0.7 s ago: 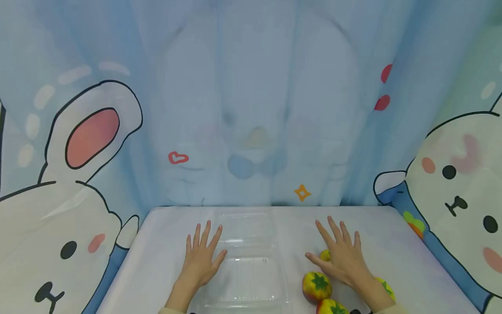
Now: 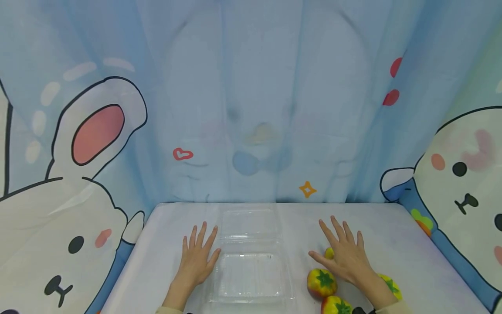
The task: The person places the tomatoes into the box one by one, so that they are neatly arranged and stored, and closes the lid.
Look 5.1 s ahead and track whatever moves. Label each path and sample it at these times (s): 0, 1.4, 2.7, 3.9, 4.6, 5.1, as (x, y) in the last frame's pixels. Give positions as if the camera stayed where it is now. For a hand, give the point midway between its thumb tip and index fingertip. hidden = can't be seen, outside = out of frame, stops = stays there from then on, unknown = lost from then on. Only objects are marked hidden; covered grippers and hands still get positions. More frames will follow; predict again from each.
yellow-red tomato: (333, 254) (333, 254) (338, 259) (335, 256) (325, 243) (305, 238)
left hand: (233, 235) (231, 248) (236, 253) stops
right hand: (326, 234) (347, 246) (351, 260) (348, 253) (338, 241) (320, 235)

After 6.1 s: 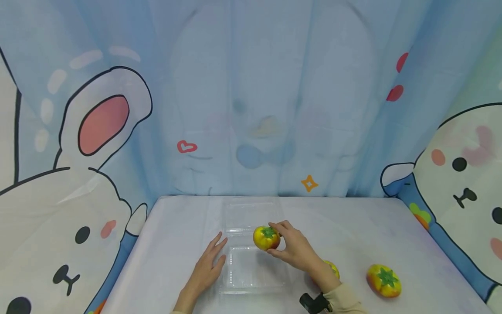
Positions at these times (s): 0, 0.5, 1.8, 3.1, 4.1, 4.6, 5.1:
yellow-red tomato: (267, 238) (246, 244) (238, 249) stops
right hand: (282, 235) (262, 243) (252, 248) (281, 235) (384, 259) (389, 274) (388, 274)

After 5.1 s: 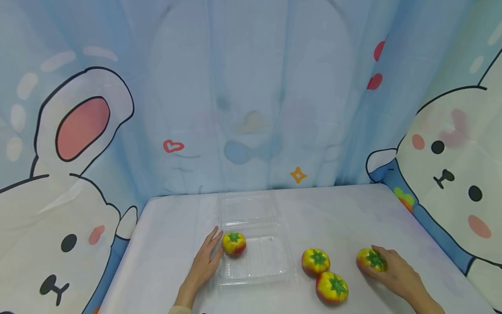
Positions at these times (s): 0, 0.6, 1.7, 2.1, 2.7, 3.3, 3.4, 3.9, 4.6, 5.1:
yellow-red tomato: (372, 263) (356, 244) (285, 227) (269, 234) (263, 241) (261, 245) stops
right hand: (376, 256) (363, 238) (295, 221) (279, 228) (273, 235) (271, 238) (272, 238) (276, 233) (321, 231) (341, 252)

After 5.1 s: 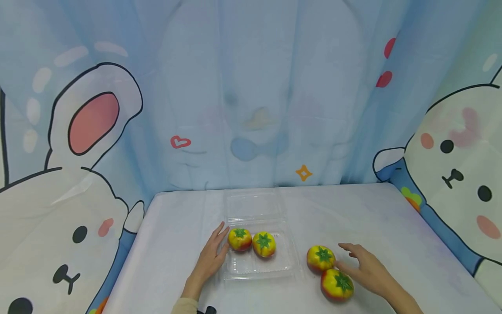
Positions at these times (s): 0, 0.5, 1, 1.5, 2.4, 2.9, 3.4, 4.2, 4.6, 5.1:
yellow-red tomato: (337, 284) (337, 284) (336, 286) (335, 264) (296, 240) (262, 249) (247, 259) stops
yellow-red tomato: (321, 259) (321, 259) (321, 259) (317, 253) (311, 247) (320, 258) stops
right hand: (347, 250) (350, 268) (342, 277) (341, 255) (304, 234) (272, 244) (256, 252) (255, 255) (258, 254) (272, 242)

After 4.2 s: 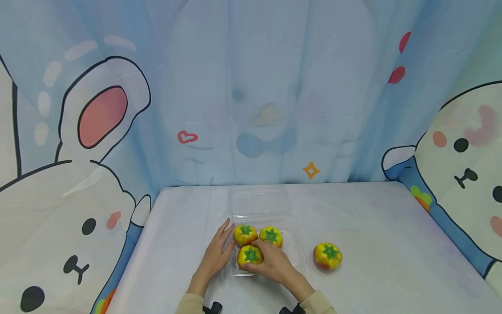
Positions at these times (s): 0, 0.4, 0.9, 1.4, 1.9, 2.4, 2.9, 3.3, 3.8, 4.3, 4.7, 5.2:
yellow-red tomato: (327, 256) (327, 256) (327, 256) (327, 256) (327, 256) (327, 257) (326, 250) (313, 242) (288, 252) (286, 253) stops
right hand: (261, 252) (263, 250) (278, 239) (319, 229) (341, 242) (335, 249) (336, 246) (323, 238) (299, 247) (297, 249) stops

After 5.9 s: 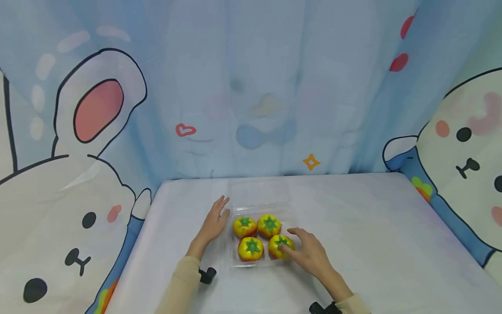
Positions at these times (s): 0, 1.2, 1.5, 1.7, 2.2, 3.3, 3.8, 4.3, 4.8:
left hand: (243, 202) (238, 178) (238, 173) (238, 171) (238, 172) (240, 178) (239, 188) (237, 199) (235, 201)
right hand: (297, 235) (312, 228) (313, 227) (313, 227) (313, 228) (318, 226) (319, 228) stops

